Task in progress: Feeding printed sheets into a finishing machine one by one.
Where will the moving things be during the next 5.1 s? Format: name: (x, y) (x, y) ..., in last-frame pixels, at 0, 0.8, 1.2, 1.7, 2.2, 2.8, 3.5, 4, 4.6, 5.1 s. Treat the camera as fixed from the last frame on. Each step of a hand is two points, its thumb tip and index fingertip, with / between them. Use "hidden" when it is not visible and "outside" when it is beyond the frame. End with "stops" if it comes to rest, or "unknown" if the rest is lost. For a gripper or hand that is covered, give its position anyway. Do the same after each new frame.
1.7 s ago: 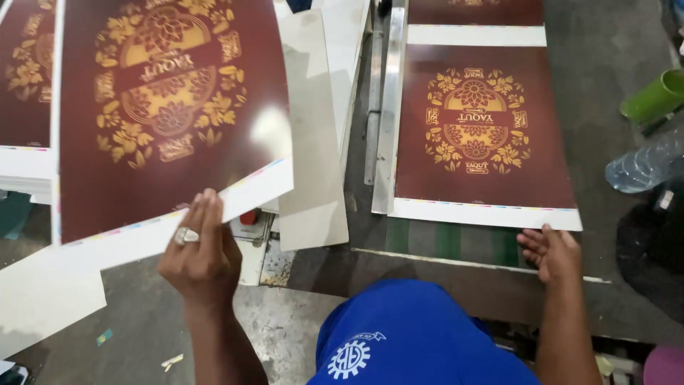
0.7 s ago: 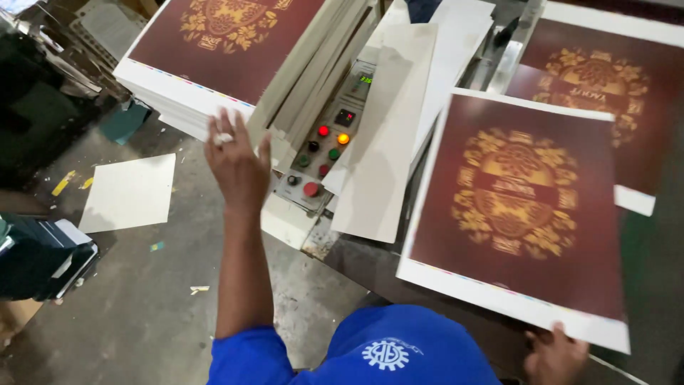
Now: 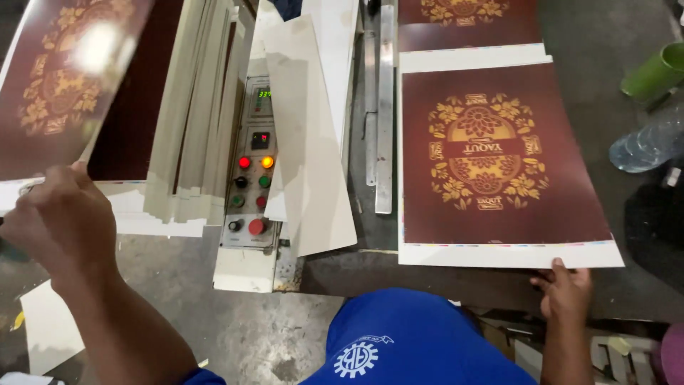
maroon and gold printed sheet: (489, 156) (520, 132) (520, 132) (520, 132) (520, 132) hidden hidden hidden hidden hidden
maroon and gold printed sheet: (66, 70) (266, 144) (343, 135) (484, 153) (498, 155) (486, 17) (486, 17) (486, 17) (486, 17) hidden
maroon and gold printed sheet: hidden (32, 100) (32, 100) (32, 100) (73, 76) (239, 185) (415, 134) (502, 158) (515, 137) (573, 105)
maroon and gold printed sheet: hidden hidden hidden hidden hidden (32, 112) (32, 112) (32, 112) (149, 104) (404, 239)
left hand: (80, 181)/(77, 199) (407, 220)/(405, 216) (387, 228)/(376, 212) (140, 193)/(103, 206) (62, 187)/(59, 200) (338, 214)/(335, 212) (315, 185)/(314, 177) (141, 189)/(104, 209) (181, 172)/(176, 194) (402, 208)/(399, 209)
right hand: (558, 261)/(566, 253) (432, 248)/(431, 222) (452, 236)/(450, 230) (535, 262)/(541, 253) (536, 264)/(544, 255) (503, 227)/(506, 214) (484, 240)/(481, 233) (563, 265)/(566, 260) (551, 233)/(554, 224) (474, 229)/(469, 210)

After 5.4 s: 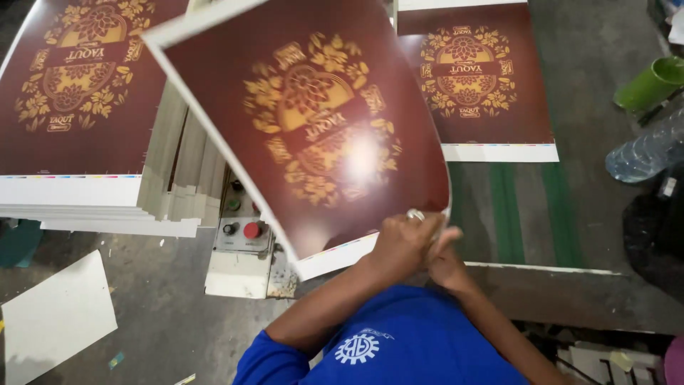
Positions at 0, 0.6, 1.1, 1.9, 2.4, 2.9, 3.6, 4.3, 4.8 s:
maroon and gold printed sheet: (321, 126) (444, 159) (492, 172) (471, 15) (471, 15) (471, 15) (471, 15) hidden hidden
maroon and gold printed sheet: (85, 64) (85, 64) (88, 78) (146, 105) (302, 136) (460, 153) (481, 146) (475, 39) (475, 39)
maroon and gold printed sheet: hidden hidden hidden outside outside outside (104, 72) (222, 135) (374, 144)
left hand: (450, 228)/(434, 224) (147, 172)/(118, 176) (102, 184)/(87, 196) (270, 192)/(270, 191) (425, 245)/(415, 221) (158, 193)/(94, 190) (98, 185)/(86, 205) (368, 196)/(360, 210) (292, 188)/(296, 179)
right hand: (423, 250)/(419, 248) (512, 261)/(517, 252) (553, 285)/(558, 278) (495, 214)/(505, 205) (410, 248)/(404, 246) (518, 259)/(522, 252) (534, 235)/(539, 230) (416, 237)/(411, 213) (480, 238)/(479, 231)

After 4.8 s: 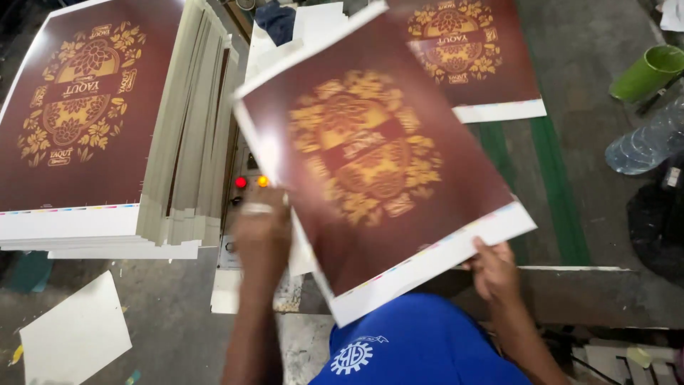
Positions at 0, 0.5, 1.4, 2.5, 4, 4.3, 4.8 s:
maroon and gold printed sheet: (366, 152) (482, 173) (462, 96) (462, 96) hidden hidden hidden
maroon and gold printed sheet: (83, 98) (81, 100) (132, 133) (441, 156) (418, 64) stops
maroon and gold printed sheet: hidden hidden (23, 135) (23, 135) (253, 146) (325, 138) (461, 156)
left hand: (283, 203)/(287, 194) (134, 221)/(109, 228) (214, 211)/(216, 209) (138, 198)/(96, 198) (412, 213)/(397, 224) (380, 232)/(363, 216) (144, 205)/(98, 211)
right hand: (477, 238)/(476, 231) (559, 281)/(568, 270) (475, 225)/(477, 210) (524, 252)/(530, 244) (382, 269)/(375, 247) (429, 230)/(426, 236) (541, 255)/(548, 246)

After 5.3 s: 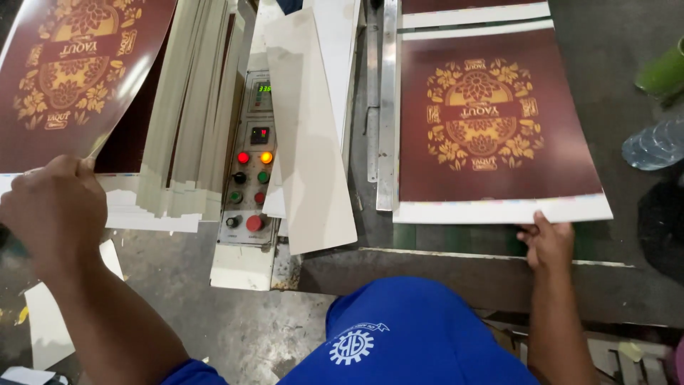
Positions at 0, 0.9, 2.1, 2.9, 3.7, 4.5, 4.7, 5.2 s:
maroon and gold printed sheet: (486, 118) (477, 27) (477, 27) hidden hidden hidden hidden hidden
maroon and gold printed sheet: (77, 59) (264, 118) (489, 124) (501, 50) (501, 50) hidden hidden hidden
maroon and gold printed sheet: hidden (44, 77) (71, 62) (229, 132) (486, 126) (529, 105) (542, 58) (542, 58)
maroon and gold printed sheet: hidden hidden hidden (34, 117) (34, 117) (86, 65) (55, 67) (268, 115)
left hand: (83, 177)/(77, 185) (414, 193)/(403, 197) (82, 179)/(72, 197) (383, 183)/(376, 190) (162, 170)/(120, 167) (75, 180)/(62, 187) (57, 186)/(55, 193) (425, 184)/(410, 195)
right hand: (537, 213)/(543, 204) (389, 246)/(386, 245) (530, 225)/(536, 218) (399, 243)/(392, 211) (535, 247)/(537, 242) (530, 196)/(530, 190) (517, 207)/(526, 196) (389, 245)/(382, 217)

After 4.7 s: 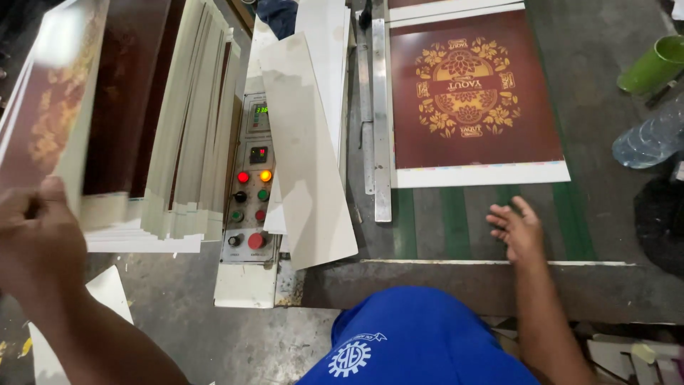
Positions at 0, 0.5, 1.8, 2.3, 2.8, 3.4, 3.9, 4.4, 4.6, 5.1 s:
maroon and gold printed sheet: (53, 96) (228, 133) (459, 125) (432, 65) (432, 65) (432, 65) (432, 65) hidden hidden hidden
maroon and gold printed sheet: hidden (44, 124) (46, 149) (86, 176) (238, 144) (448, 142) (453, 136) (415, 22) stops
maroon and gold printed sheet: hidden hidden (42, 97) (42, 97) (42, 97) (42, 97) (64, 97) (64, 94) (72, 115) (269, 115)
left hand: (56, 207)/(55, 213) (406, 190)/(392, 201) (111, 245)/(111, 236) (176, 231)/(175, 228) (417, 220)/(401, 187) (144, 213)/(71, 216) (115, 218)/(98, 231) (67, 220)/(59, 233) (114, 196)/(110, 218) (417, 220)/(399, 211)
right hand: (506, 209)/(516, 198) (380, 251)/(372, 224) (543, 219)/(546, 211) (507, 184)/(518, 175) (390, 237)/(392, 210) (535, 253)/(539, 249) (533, 238)/(539, 231) (515, 196)/(525, 189) (487, 214)/(492, 201) (403, 228)/(401, 227)

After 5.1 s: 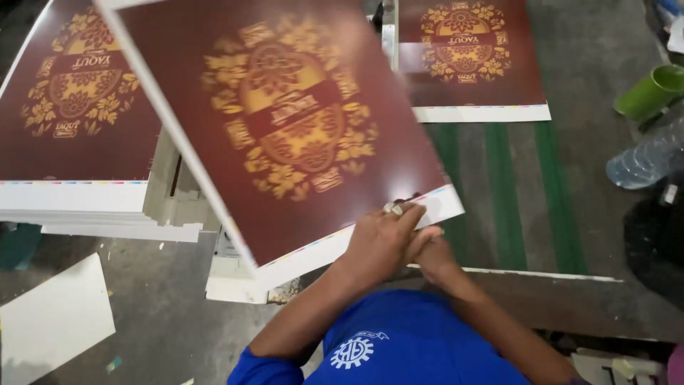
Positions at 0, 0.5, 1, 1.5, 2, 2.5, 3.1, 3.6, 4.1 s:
maroon and gold printed sheet: (291, 112) (468, 148) (480, 146) (478, 98) (478, 98) (478, 98) (478, 98) hidden hidden
maroon and gold printed sheet: (77, 80) (77, 80) (107, 84) (145, 125) (217, 170) (435, 144) (463, 120) (496, 55) (496, 55)
maroon and gold printed sheet: hidden hidden hidden (32, 92) (32, 92) (32, 92) (104, 58) (125, 78) (285, 111)
left hand: (431, 224)/(414, 214) (167, 192)/(105, 185) (149, 199)/(150, 220) (224, 212)/(222, 221) (436, 242)/(417, 227) (201, 167)/(133, 162) (145, 190)/(124, 191) (164, 178)/(165, 192) (426, 202)/(412, 206)
right hand: (407, 235)/(404, 234) (531, 257)/(534, 253) (531, 242)/(535, 234) (495, 219)/(497, 208) (411, 259)/(410, 227) (511, 186)/(512, 169) (529, 232)/(535, 226) (500, 219)/(505, 209) (395, 231)/(393, 215)

